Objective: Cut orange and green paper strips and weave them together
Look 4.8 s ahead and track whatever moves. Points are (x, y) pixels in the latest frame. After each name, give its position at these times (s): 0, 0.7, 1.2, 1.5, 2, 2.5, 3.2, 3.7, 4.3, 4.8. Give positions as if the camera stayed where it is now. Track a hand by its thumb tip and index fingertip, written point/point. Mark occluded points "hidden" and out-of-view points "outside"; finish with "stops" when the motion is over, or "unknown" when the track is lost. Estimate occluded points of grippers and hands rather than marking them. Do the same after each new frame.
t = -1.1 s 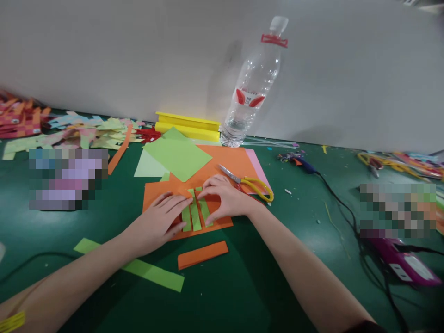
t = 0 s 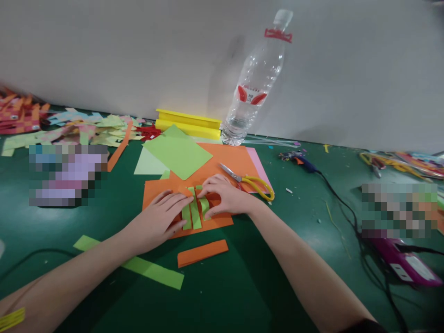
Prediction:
left hand: (187, 221)/(194, 202) (188, 220)/(194, 201) (187, 220)/(193, 201) (187, 220)/(193, 201) (187, 221)/(193, 201) (187, 221)/(193, 201) (187, 220)/(193, 200) (185, 221)/(197, 200) (185, 220)/(198, 203) (181, 211)/(191, 197)
right hand: (204, 220)/(198, 201) (202, 207)/(200, 202) (202, 200)/(204, 205) (202, 201)/(203, 204) (203, 214)/(198, 202) (209, 228)/(199, 200) (204, 197)/(201, 195) (202, 190)/(207, 196) (205, 184)/(211, 193) (215, 177)/(208, 194)

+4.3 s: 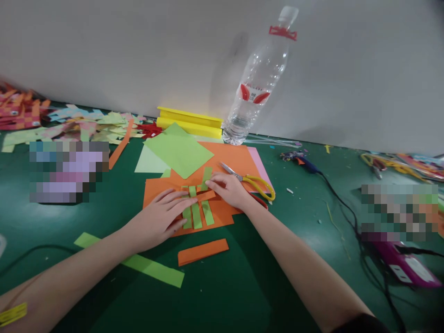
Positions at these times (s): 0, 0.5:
left hand: (186, 219)/(199, 202) (182, 210)/(193, 196)
right hand: (206, 182)/(212, 192) (217, 176)/(209, 193)

